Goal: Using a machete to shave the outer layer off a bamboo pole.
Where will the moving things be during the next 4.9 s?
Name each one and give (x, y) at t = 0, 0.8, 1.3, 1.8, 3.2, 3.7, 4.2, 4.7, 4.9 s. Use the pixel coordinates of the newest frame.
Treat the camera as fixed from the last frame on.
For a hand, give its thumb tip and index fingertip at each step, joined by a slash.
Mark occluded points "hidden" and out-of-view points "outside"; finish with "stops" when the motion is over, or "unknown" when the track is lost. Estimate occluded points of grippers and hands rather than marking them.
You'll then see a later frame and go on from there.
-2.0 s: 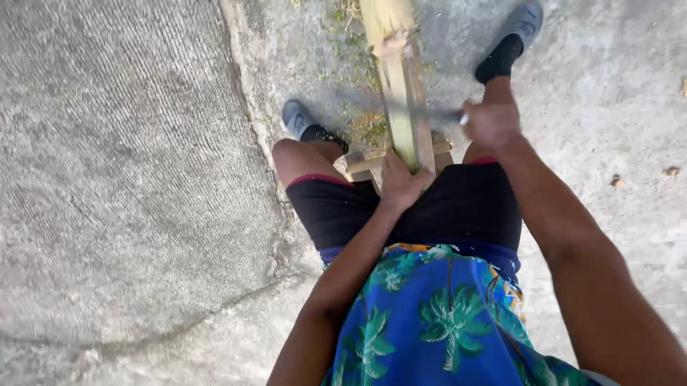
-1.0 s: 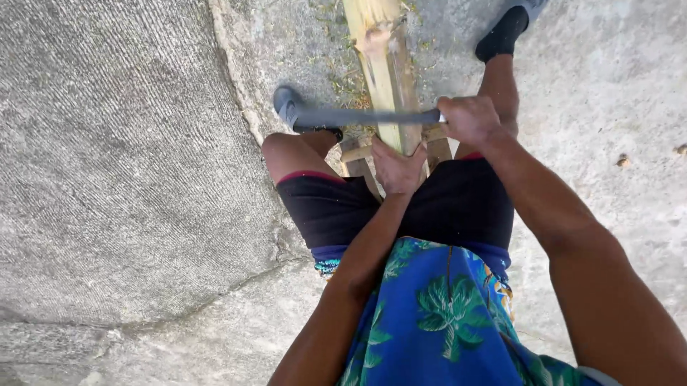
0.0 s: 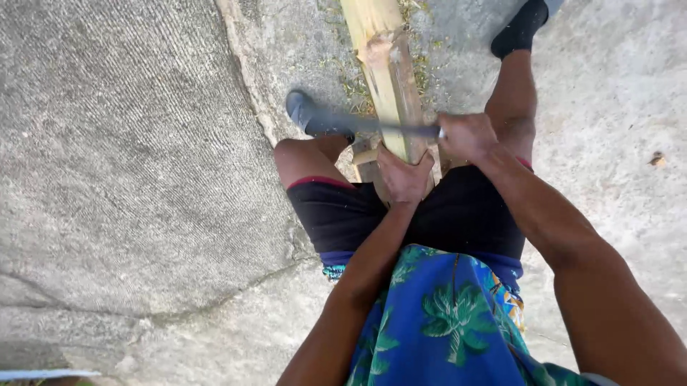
machete: (389, 128) (386, 132) (390, 109) hidden (422, 81) (440, 55) (424, 51) (466, 56) (462, 49)
right hand: (441, 133)/(441, 127) (435, 133)/(435, 125) (439, 134)/(444, 129) (442, 131)/(462, 126) (450, 120)/(463, 123) (457, 106)/(465, 107) (464, 78)/(474, 77) (484, 98)/(500, 96) (477, 96)/(498, 90)

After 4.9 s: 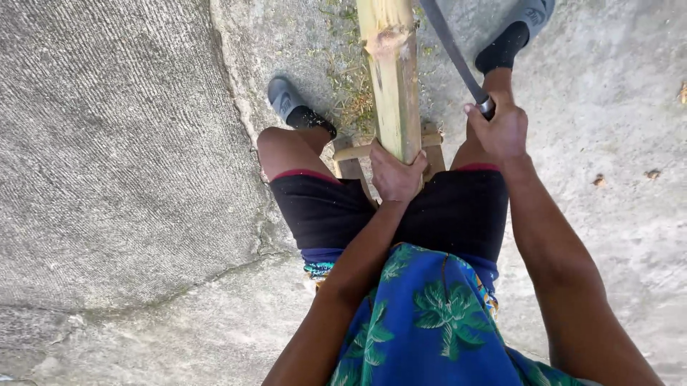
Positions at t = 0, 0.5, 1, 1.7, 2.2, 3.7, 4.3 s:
machete: (458, 61) (418, 83) (398, 45) (399, 131) (400, 133) (399, 137) (400, 111)
left hand: (424, 155)/(374, 138) (363, 114)/(342, 71) (342, 62)/(329, 56) (341, 127)/(335, 113) (346, 125)/(337, 116) (341, 139)/(331, 118) (326, 87)/(311, 83)
right hand: (468, 107)/(488, 104) (468, 86)/(476, 79) (465, 34)/(473, 37) (457, 118)/(453, 114) (453, 123)/(454, 113) (453, 120)/(458, 120) (457, 92)/(467, 90)

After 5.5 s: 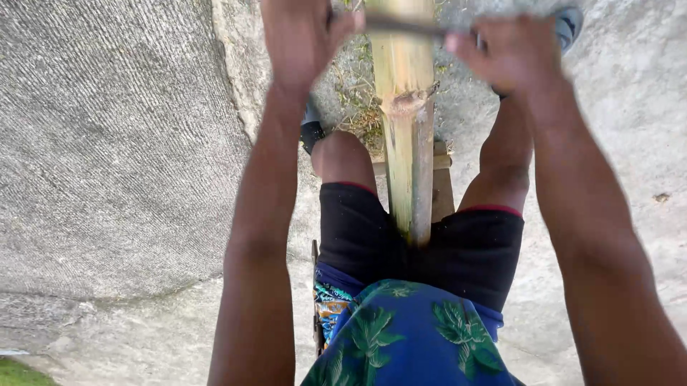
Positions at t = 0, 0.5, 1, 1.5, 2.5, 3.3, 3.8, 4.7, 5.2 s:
machete: (413, 28) (420, 79) (412, 139) (421, 127) (422, 110) (413, 80) (407, 58) (410, 76) (392, 69)
bamboo pole: (408, 118) (408, 118) (408, 118) (408, 118) (408, 118) (408, 118) (408, 118) (392, 135) (387, 131)
right hand: (454, 63)/(488, 67) (460, 86)/(489, 88) (458, 132)/(479, 152) (478, 129)/(485, 125) (475, 123)/(489, 119) (470, 60)/(479, 53) (476, 60)/(483, 56) (456, 79)/(477, 79) (436, 54)/(463, 60)

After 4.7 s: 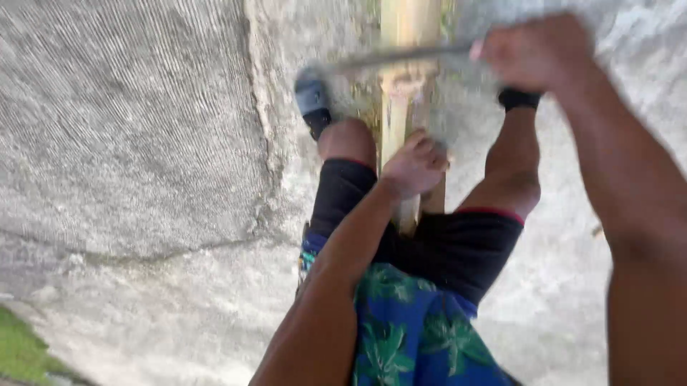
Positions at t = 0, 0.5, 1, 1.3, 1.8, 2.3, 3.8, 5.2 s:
machete: (429, 53) (414, 40) (410, 47) (408, 51) (404, 58) hidden (410, 78) hidden
right hand: (476, 59)/(496, 62) (460, 28)/(486, 38) (433, 35)/(451, 43) (463, 20)/(472, 24) (437, 63)/(469, 60) unknown

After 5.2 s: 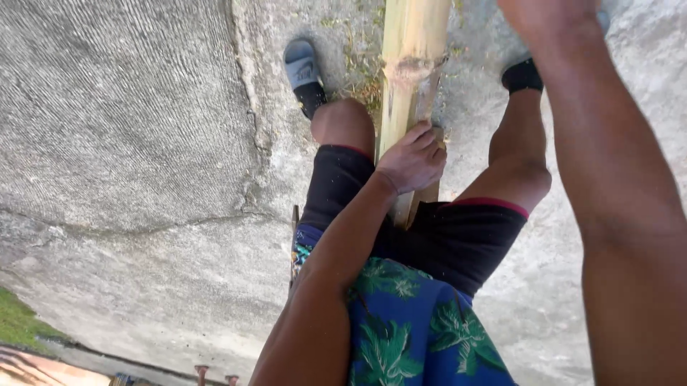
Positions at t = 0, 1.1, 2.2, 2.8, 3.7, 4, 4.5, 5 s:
machete: hidden hidden (407, 51) (425, 55) (449, 59) (436, 41) (426, 38) (416, 35)
bamboo pole: (408, 101) (411, 101) (413, 99) (413, 103) (427, 112) (427, 112) (404, 68) (407, 70)
left hand: (440, 162)/(428, 155) (445, 162)/(432, 159) (444, 161)/(429, 159) (446, 161)/(431, 157) (426, 126)/(425, 110) (428, 96)/(427, 84) (443, 160)/(437, 155) (447, 152)/(440, 147)

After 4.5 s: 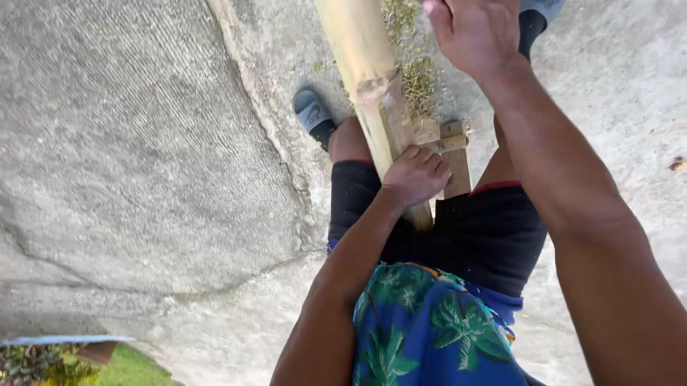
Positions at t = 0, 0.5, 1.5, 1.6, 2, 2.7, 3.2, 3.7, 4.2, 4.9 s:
machete: (385, 80) (375, 81) (357, 59) (402, 30) (374, 65) (397, 125) (394, 97) (395, 118) (395, 90) (398, 106)
bamboo pole: (381, 107) (384, 107) (384, 113) (382, 110) (385, 114) (405, 138) stops
left hand: (445, 176)/(437, 173) (446, 167)/(437, 164) (442, 175)/(437, 171) (442, 173)/(437, 169) (442, 169)/(437, 169) (360, 141)/(336, 132) (345, 105)/(328, 111) (344, 116)/(330, 118) (340, 107)/(328, 109) (343, 113)/(330, 113)
right hand: (427, 27)/(438, 25) (415, 69)/(440, 66) (412, 77)/(431, 86) (416, 70)/(433, 83) (424, 103)/(428, 92) (435, 109)/(444, 113) (444, 97)/(443, 91) (444, 104)/(444, 108) (440, 106)/(450, 97) (447, 102)/(451, 96)

